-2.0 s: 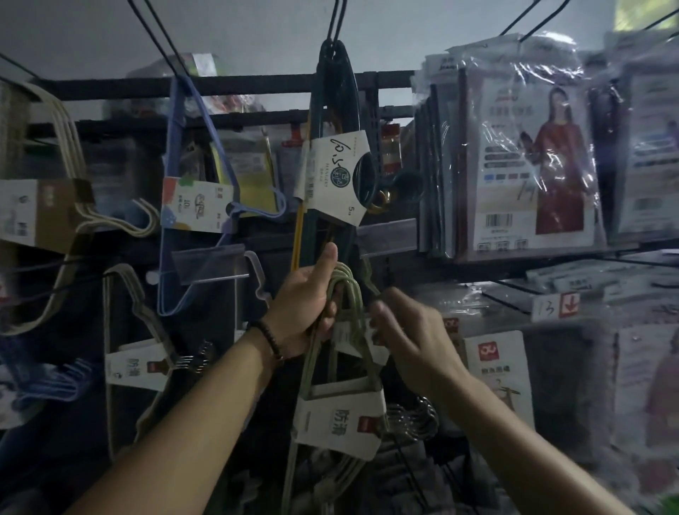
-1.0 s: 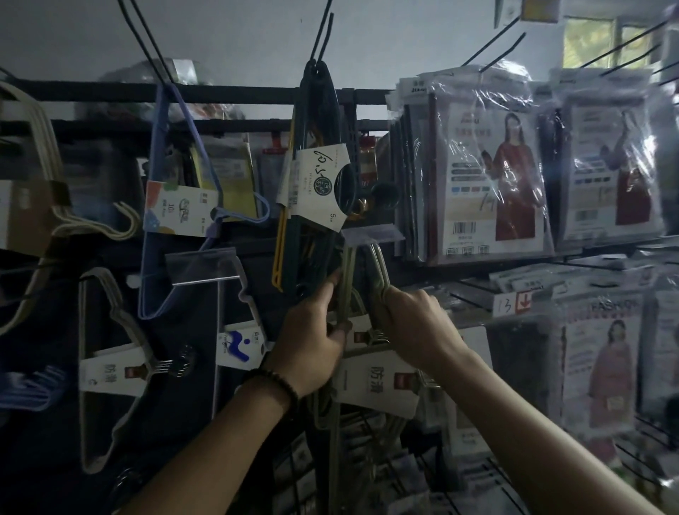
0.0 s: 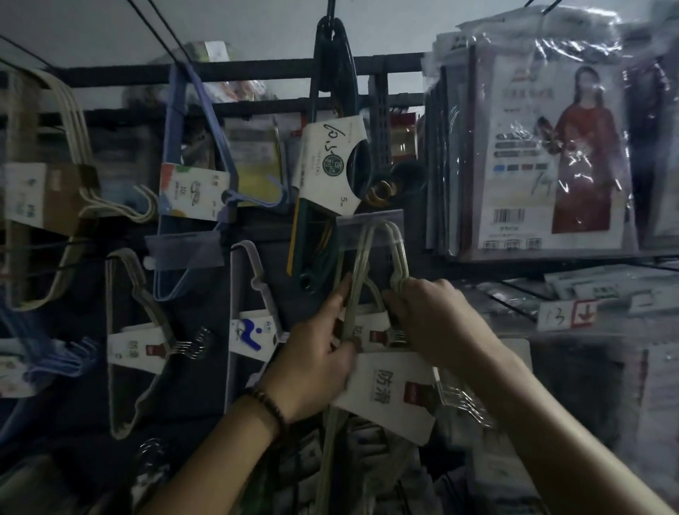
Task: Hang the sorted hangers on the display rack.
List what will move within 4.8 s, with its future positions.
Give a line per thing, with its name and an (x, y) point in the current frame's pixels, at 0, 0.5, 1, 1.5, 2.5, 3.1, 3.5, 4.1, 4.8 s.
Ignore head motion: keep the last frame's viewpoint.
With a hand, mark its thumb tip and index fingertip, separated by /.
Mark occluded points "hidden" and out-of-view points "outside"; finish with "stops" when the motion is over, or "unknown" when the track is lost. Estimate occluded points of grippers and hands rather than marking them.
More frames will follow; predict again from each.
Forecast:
green wire hanger pack: (382, 393) (390, 401) (359, 340) stops
left hand: (360, 331)/(353, 268) (366, 330)/(370, 279) (358, 336)/(333, 286) (236, 466)/(233, 459) unknown
right hand: (385, 292)/(405, 313) (380, 295)/(396, 316) (366, 290)/(379, 290) (278, 422)/(287, 424) unknown

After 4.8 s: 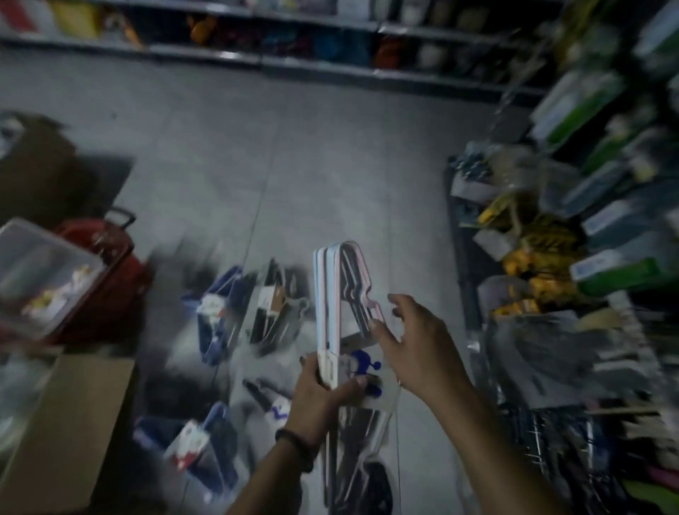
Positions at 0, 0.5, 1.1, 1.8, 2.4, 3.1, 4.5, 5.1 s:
pink and blue hanger pack: (359, 372) outside hidden hidden hidden hidden hidden hidden
pink and blue hanger pack: (327, 370) outside hidden hidden hidden hidden hidden hidden
left hand: (372, 390)/(344, 364) (676, 368)/(573, 392) unknown
right hand: (371, 320)/(384, 296) outside unknown

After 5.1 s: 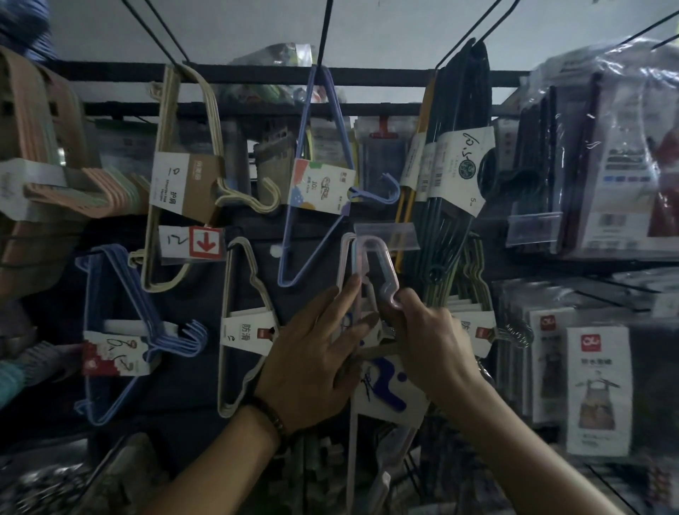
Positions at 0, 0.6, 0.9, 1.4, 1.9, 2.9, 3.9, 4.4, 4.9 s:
pink and blue hanger pack: (386, 391) (368, 349) (358, 336) stops
left hand: (360, 351)/(369, 314) (354, 370)/(355, 329) (352, 376)/(339, 366) outside unknown
right hand: (392, 307)/(402, 310) (379, 294)/(380, 297) (366, 295)/(373, 295) (295, 424)/(298, 426) unknown

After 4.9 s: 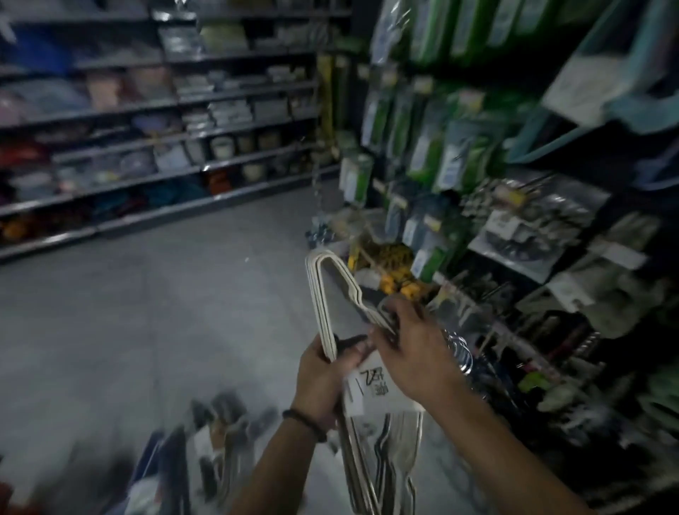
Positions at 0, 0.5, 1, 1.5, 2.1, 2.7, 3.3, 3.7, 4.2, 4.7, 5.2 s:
beige wire hanger pack: (377, 384) (660, 364) outside outside outside outside outside outside outside hidden hidden
beige wire hanger pack: hidden (570, 339) outside outside outside outside outside outside outside outside outside
left hand: (367, 352)/(363, 344) (654, 226)/(617, 256) outside outside outside outside outside outside outside outside outside
right hand: (371, 326)/(384, 309) (672, 264)/(659, 260) outside outside outside outside outside outside outside outside outside

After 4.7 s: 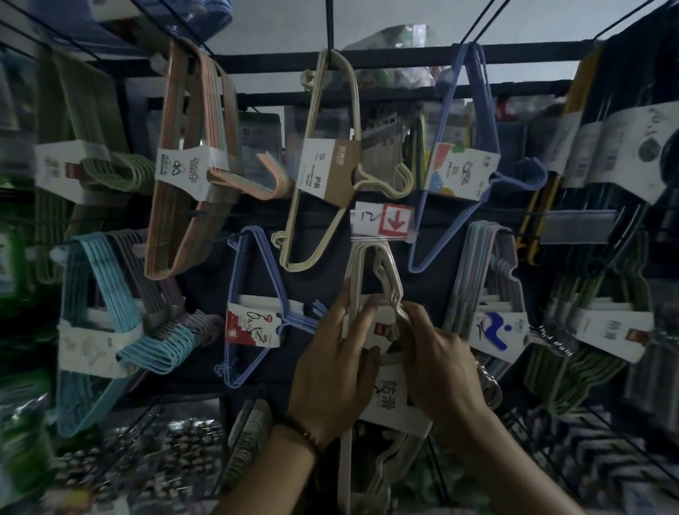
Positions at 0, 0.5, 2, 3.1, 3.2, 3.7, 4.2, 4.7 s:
beige wire hanger pack: (393, 395) (392, 369) (365, 332) stops
left hand: (371, 345)/(372, 293) (381, 334)/(381, 281) outside unknown
right hand: (400, 328)/(400, 302) (417, 316)/(413, 283) outside unknown

